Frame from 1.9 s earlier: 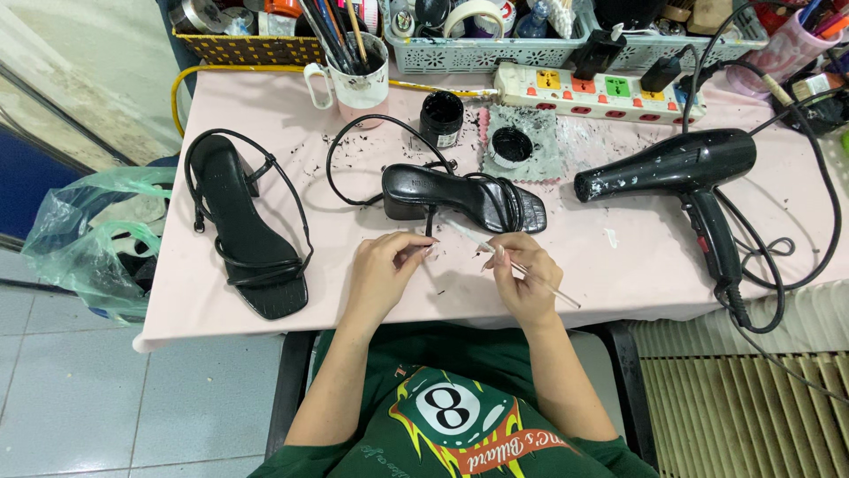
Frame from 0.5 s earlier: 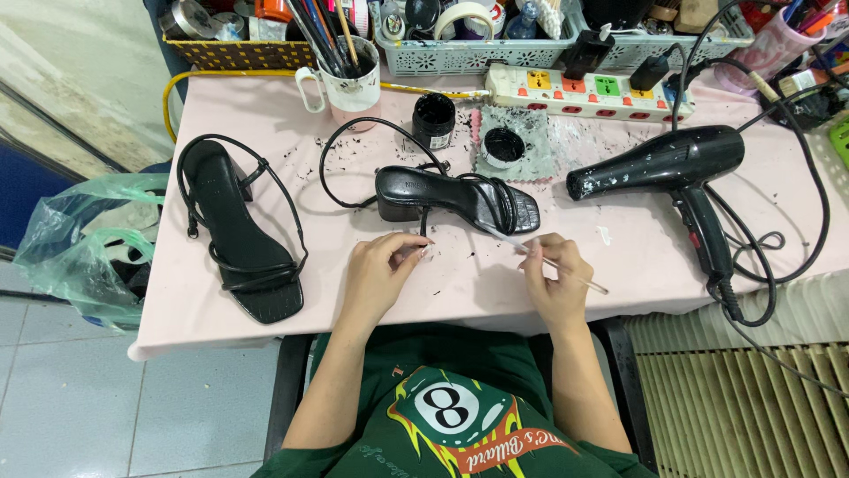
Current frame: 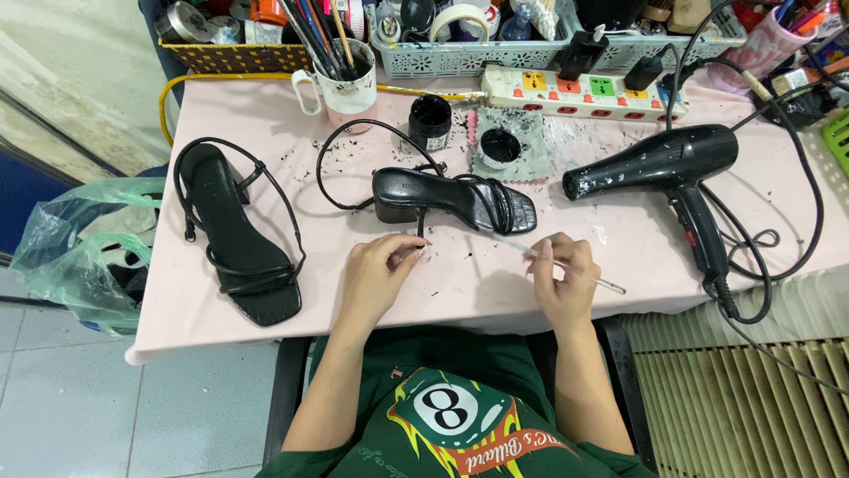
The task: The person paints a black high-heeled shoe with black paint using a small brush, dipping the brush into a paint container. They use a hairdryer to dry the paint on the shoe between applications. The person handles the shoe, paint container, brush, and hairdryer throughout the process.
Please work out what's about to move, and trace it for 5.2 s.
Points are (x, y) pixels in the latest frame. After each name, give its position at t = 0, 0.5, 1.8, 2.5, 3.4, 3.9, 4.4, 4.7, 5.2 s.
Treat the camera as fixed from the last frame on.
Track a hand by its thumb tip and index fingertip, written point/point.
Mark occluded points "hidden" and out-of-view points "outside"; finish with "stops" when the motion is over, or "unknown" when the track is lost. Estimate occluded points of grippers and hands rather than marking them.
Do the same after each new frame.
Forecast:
small paintbrush with clear handle: (558, 263) (598, 226) (554, 240) stops
black hair dryer: (667, 161) (667, 161) (663, 159) (580, 132) (577, 142) (576, 155) (577, 151) (584, 150) (603, 166)
right hand: (543, 241)/(551, 251) (590, 220)/(599, 225) (672, 214)/(682, 215) (587, 204)/(601, 161) (595, 207)/(607, 175) (594, 217)/(609, 186) (591, 215)/(610, 188) (595, 214)/(613, 192) (610, 231)/(628, 206)

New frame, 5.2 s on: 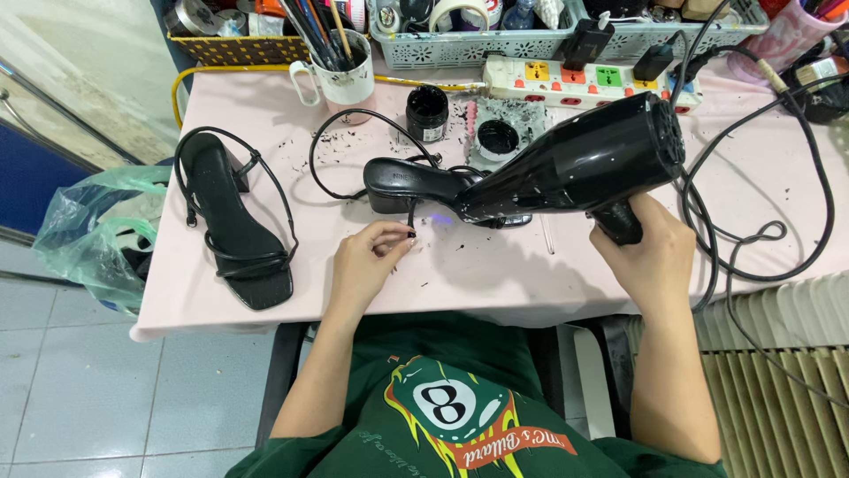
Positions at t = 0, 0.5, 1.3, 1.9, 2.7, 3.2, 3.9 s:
black high-heeled sandal: (438, 187) (441, 188) (416, 185) (418, 184) (427, 185) (440, 188) (395, 181)
black hair dryer: (590, 157) (596, 168) (537, 142) (546, 143) (558, 151) (583, 163) (510, 139)
right hand: (599, 224)/(617, 199) (605, 232)/(623, 208) (555, 209)/(574, 181) (561, 208)/(577, 179) (572, 212)/(591, 186) (602, 225)/(617, 196) (534, 204)/(551, 180)

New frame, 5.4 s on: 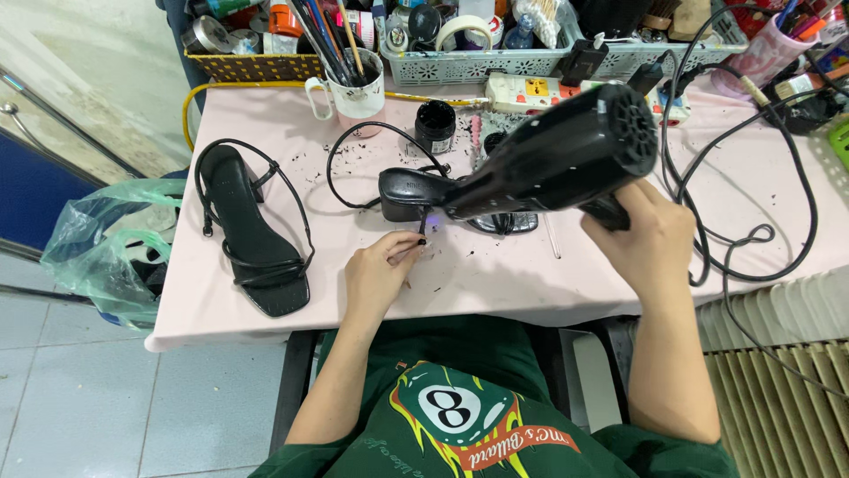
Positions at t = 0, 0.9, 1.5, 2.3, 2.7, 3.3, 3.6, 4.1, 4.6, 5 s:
black high-heeled sandal: (438, 193) (437, 193) (433, 190) (454, 195) (454, 193) (455, 196) (453, 198) (449, 203) (443, 209) (447, 211)
black hair dryer: (566, 153) (567, 146) (558, 139) (674, 140) (656, 147) stops
left hand: (422, 248)/(419, 239) (424, 249)/(419, 242) (425, 248)/(420, 241) (404, 236)/(388, 213) (407, 219)/(391, 171) (395, 218)/(397, 171) (391, 207)/(392, 168) (391, 213)/(392, 179) (365, 211)/(390, 182) (364, 227)/(382, 193)
right hand: (586, 213)/(603, 185) (587, 208)/(604, 178) (580, 203)/(596, 172) (661, 198)/(677, 191) (651, 194)/(686, 180) (526, 236)/(536, 189) (532, 220)/(539, 195) (534, 219)/(543, 202) (526, 208)/(533, 192) (522, 202)/(527, 176)

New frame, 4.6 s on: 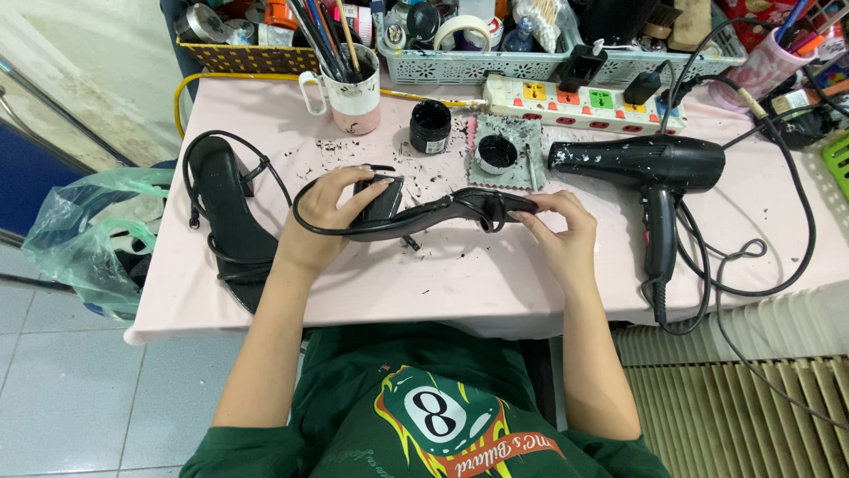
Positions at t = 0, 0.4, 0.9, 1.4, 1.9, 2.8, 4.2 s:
small paintbrush with clear handle: (533, 173) (533, 173) (533, 173) (533, 173) (533, 173) (556, 128) (578, 212)
left hand: (355, 213)/(381, 184) (354, 229)/(373, 195) (374, 255)/(368, 180) (386, 268)/(396, 242) (379, 235)/(372, 217) (376, 239)/(364, 198) (373, 229)/(365, 198)
right hand: (519, 217)/(527, 200) (516, 210)/(522, 184) (523, 204)/(531, 189) (545, 206)/(560, 192) (543, 208)/(553, 188) (561, 122)/(562, 128) (588, 198)/(579, 200)

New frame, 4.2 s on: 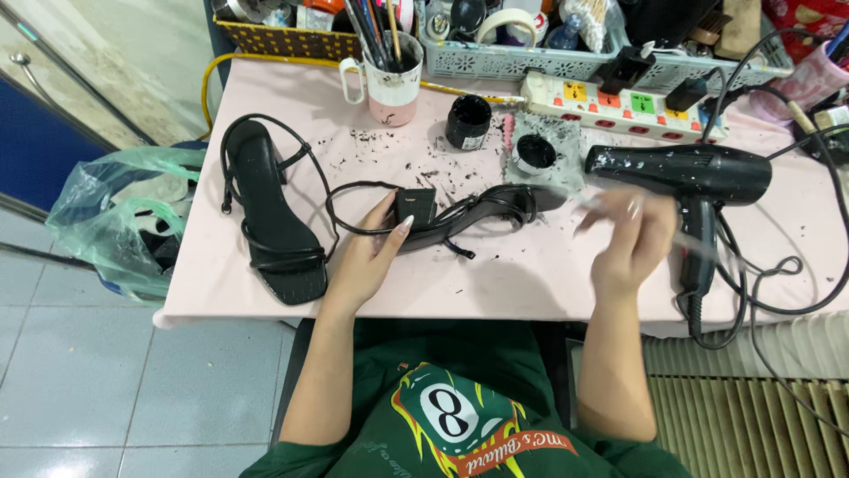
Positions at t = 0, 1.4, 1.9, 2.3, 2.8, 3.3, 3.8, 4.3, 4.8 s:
small paintbrush with clear handle: (650, 226) (531, 260) (552, 251) (548, 252) (628, 215) (596, 160) (557, 266) stops
right hand: (635, 207)/(624, 209) (528, 240)/(531, 248) (543, 232)/(543, 239) (540, 233)/(542, 236) (617, 190)/(615, 190) (575, 151)/(580, 165) (541, 247)/(540, 250) stops

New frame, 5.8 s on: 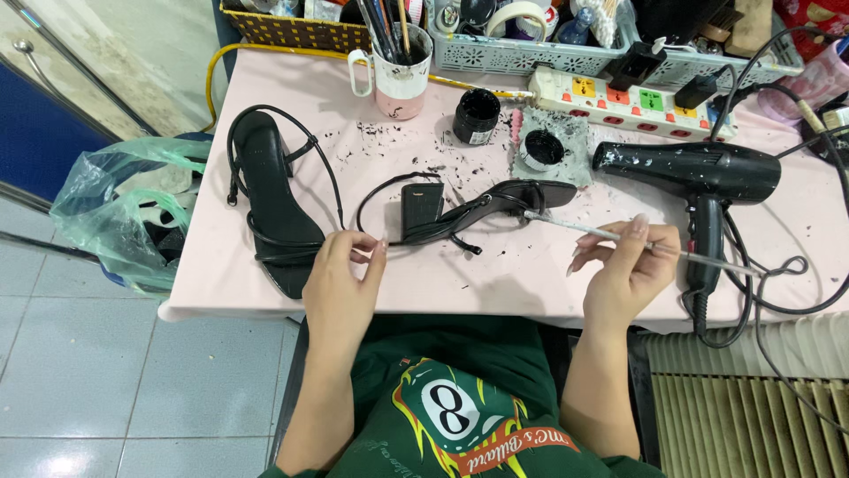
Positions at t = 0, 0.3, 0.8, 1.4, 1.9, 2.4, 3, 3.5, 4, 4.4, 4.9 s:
small paintbrush with clear handle: (643, 244) (623, 254) (605, 248) (577, 239) (568, 247) (566, 275) (562, 277) (577, 249) (579, 219) (579, 211) (634, 230)
left hand: (383, 249)/(369, 246) (438, 259)/(429, 207) (441, 257)/(447, 215) (435, 255)/(445, 213) (437, 254)/(446, 212) (436, 254)/(446, 213) (435, 253)/(446, 212) (435, 254)/(444, 211) (433, 253)/(443, 212) (433, 253)/(443, 210) (416, 235)/(386, 170)
right hand: (642, 221)/(633, 234) (630, 236)/(618, 246) (603, 230)/(599, 241) (553, 220)/(551, 234) (549, 229)/(548, 242) (552, 250)/(548, 252) (548, 256)/(544, 262) (564, 228)/(559, 237) (558, 202)/(554, 214) (557, 193)/(557, 211) (635, 209)/(623, 222)

